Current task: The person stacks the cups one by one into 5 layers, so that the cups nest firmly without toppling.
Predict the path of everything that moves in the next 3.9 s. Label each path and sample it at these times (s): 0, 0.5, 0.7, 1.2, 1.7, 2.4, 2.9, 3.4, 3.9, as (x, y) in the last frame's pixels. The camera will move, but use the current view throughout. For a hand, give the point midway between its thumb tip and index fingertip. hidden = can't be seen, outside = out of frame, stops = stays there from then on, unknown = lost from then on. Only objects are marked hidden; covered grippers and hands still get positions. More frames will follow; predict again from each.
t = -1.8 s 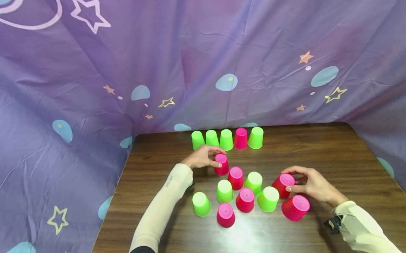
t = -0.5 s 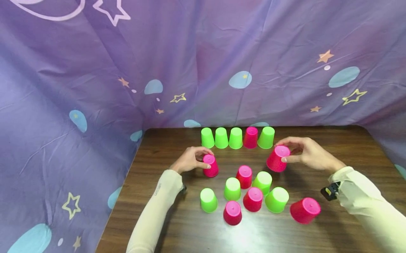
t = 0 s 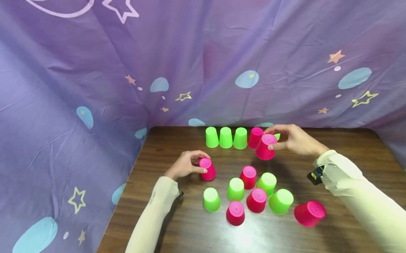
pink plastic cup: (266, 147) (247, 137) (240, 131) (228, 124) (221, 124) (217, 123) (220, 125) stops
pink plastic cup: (207, 169) (204, 173) (205, 172) (207, 171) (208, 172) (209, 172) (211, 167) (219, 151) (231, 129)
left hand: (214, 164) (211, 166) (211, 165) (214, 165) (215, 166) (216, 165) (218, 161) (226, 145) (239, 125)
right hand: (270, 142) (250, 131) (242, 126) (229, 119) (222, 118) (220, 116) (231, 111) (252, 120) (276, 167)

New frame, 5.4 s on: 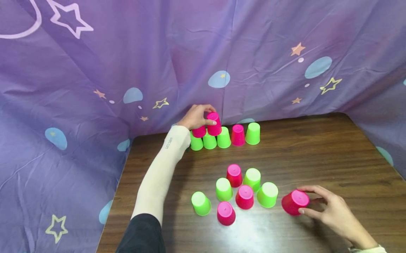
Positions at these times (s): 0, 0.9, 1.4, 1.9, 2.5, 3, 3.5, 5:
pink plastic cup: (295, 202) (295, 203) (294, 203) (292, 201) (289, 190) (281, 170) (266, 158) (228, 123)
left hand: (222, 118) (221, 117) (221, 117) (217, 113) (204, 123) (200, 160) (199, 186) (204, 194)
right hand: (301, 198) (302, 198) (300, 198) (299, 195) (295, 184) (288, 165) (273, 150) (232, 117)

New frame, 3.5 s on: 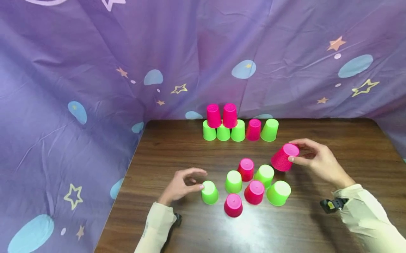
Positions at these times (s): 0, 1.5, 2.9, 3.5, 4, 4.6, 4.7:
pink plastic cup: (285, 157) (247, 117) stops
left hand: (210, 177) (215, 186) (214, 189) (215, 188) (216, 184) (217, 179) (217, 179)
right hand: (292, 150) (252, 111) (253, 109) (273, 109) (283, 128) (285, 167) (286, 172)

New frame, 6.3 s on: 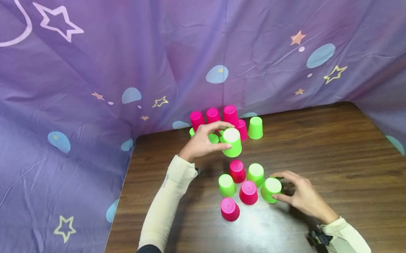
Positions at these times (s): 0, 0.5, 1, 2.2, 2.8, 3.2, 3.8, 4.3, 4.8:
green plastic cup: (232, 142) (242, 130) (245, 119) (250, 114) (247, 114) stops
left hand: (237, 136) (247, 124) (252, 114) (256, 108) (254, 108) (254, 107) (246, 104) (230, 115) (224, 156)

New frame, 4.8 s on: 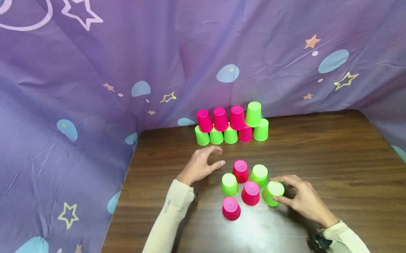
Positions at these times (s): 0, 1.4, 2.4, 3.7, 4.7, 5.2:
green plastic cup: (273, 193) (281, 183) (266, 149) (225, 114) (209, 103) (206, 104)
green plastic cup: (230, 184) (227, 186) (218, 185) stops
left hand: (230, 156) (234, 181) (225, 180) (221, 179) stops
right hand: (276, 188) (286, 175) (273, 141) (229, 108) (213, 96) (210, 97)

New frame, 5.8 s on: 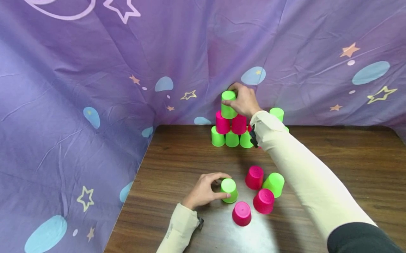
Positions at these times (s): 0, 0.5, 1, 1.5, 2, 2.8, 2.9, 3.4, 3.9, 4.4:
green plastic cup: (229, 190) (229, 189) (230, 178) (235, 162) (241, 139) (250, 110) (251, 109) (253, 103) stops
left hand: (236, 185) (236, 184) (238, 173) (243, 158) (249, 135) (258, 105) (259, 103) (261, 97) stops
right hand: (232, 97) (239, 100) (258, 114) (275, 153) (279, 172) (278, 179) stops

